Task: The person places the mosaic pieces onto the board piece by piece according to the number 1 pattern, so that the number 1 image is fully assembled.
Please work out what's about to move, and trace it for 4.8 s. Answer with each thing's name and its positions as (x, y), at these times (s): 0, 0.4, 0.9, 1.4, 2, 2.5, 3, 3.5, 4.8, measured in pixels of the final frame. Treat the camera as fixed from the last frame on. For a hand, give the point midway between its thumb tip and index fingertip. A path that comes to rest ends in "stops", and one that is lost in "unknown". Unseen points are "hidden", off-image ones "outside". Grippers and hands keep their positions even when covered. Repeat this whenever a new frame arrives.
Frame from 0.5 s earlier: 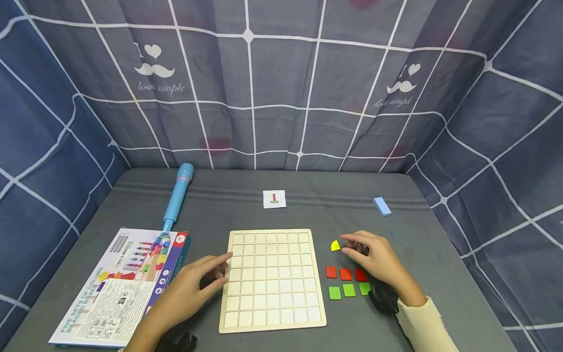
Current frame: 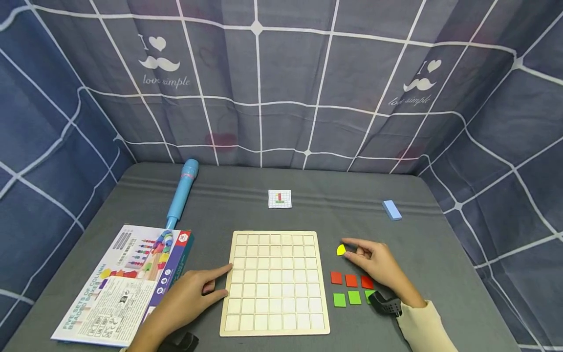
yellow quarter-circle mosaic piece: (340, 250) (340, 250) (340, 251) (342, 245) (332, 241) (306, 246) (285, 246) (271, 249) (264, 251)
right hand: (342, 250) (342, 252) (342, 253) (344, 249) (334, 245) (307, 249) (284, 250) (270, 250) (263, 253)

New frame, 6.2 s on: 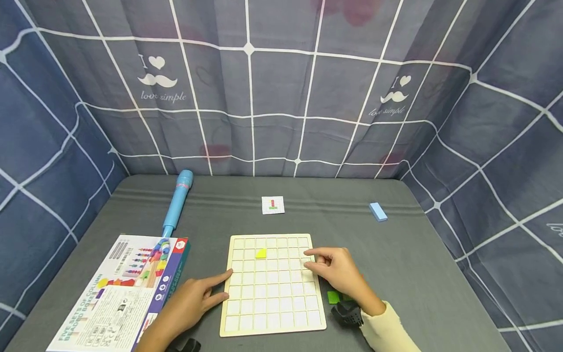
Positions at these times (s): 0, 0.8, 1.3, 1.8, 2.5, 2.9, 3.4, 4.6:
red square mosaic piece: (330, 276) (330, 276) (330, 276) (330, 277) (329, 276) (328, 277) (325, 273) (297, 263)
right hand: (302, 262) (334, 280) (333, 281) (333, 282) (332, 282) (332, 281) (329, 279) (299, 267)

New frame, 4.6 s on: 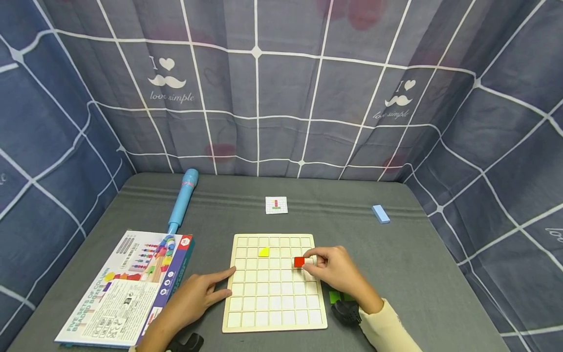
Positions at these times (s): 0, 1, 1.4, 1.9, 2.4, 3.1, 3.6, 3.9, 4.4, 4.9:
red square mosaic piece: (299, 262) (283, 252) (277, 253) stops
right hand: (301, 266) (285, 258) (278, 256) (276, 255) (274, 255) (284, 250) (313, 250) (337, 264) (355, 280) (351, 284)

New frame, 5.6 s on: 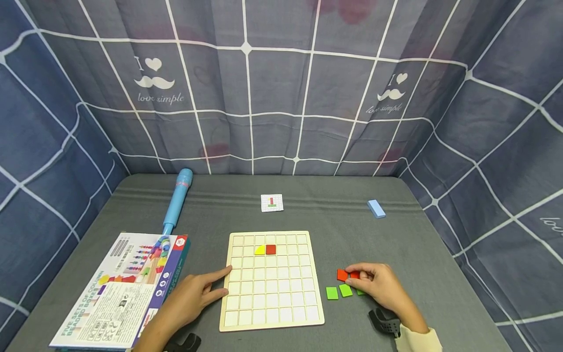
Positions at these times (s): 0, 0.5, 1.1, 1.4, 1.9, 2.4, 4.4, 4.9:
red square mosaic piece: (342, 275) (342, 273) (342, 268) (342, 265) (342, 267) (336, 264) (288, 253) (275, 257)
right hand: (345, 281) (345, 277) (345, 272) (344, 270) (343, 272) (337, 268) (286, 256) (273, 260)

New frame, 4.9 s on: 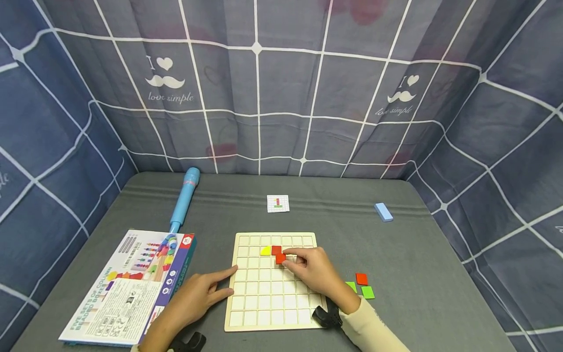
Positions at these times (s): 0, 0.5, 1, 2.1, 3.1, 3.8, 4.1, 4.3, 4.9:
right hand: (279, 262) (277, 264) (275, 263) (276, 265) (325, 262) (359, 277) (367, 278) stops

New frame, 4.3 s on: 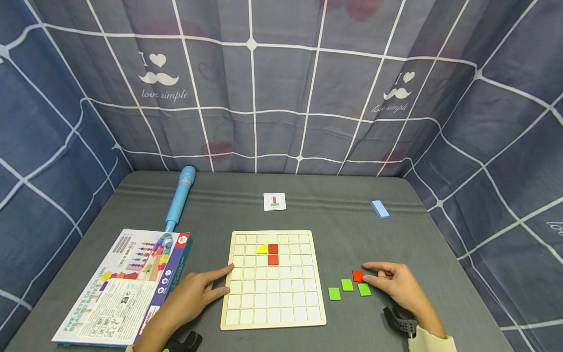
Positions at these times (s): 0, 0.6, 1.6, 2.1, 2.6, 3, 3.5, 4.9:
red square mosaic piece: (358, 276) (357, 272) (358, 269) (351, 267) (348, 267) (342, 267) (334, 269) (304, 276)
right hand: (363, 276) (361, 274) (359, 273) (354, 272) (349, 271) (343, 272) (335, 275) (304, 279)

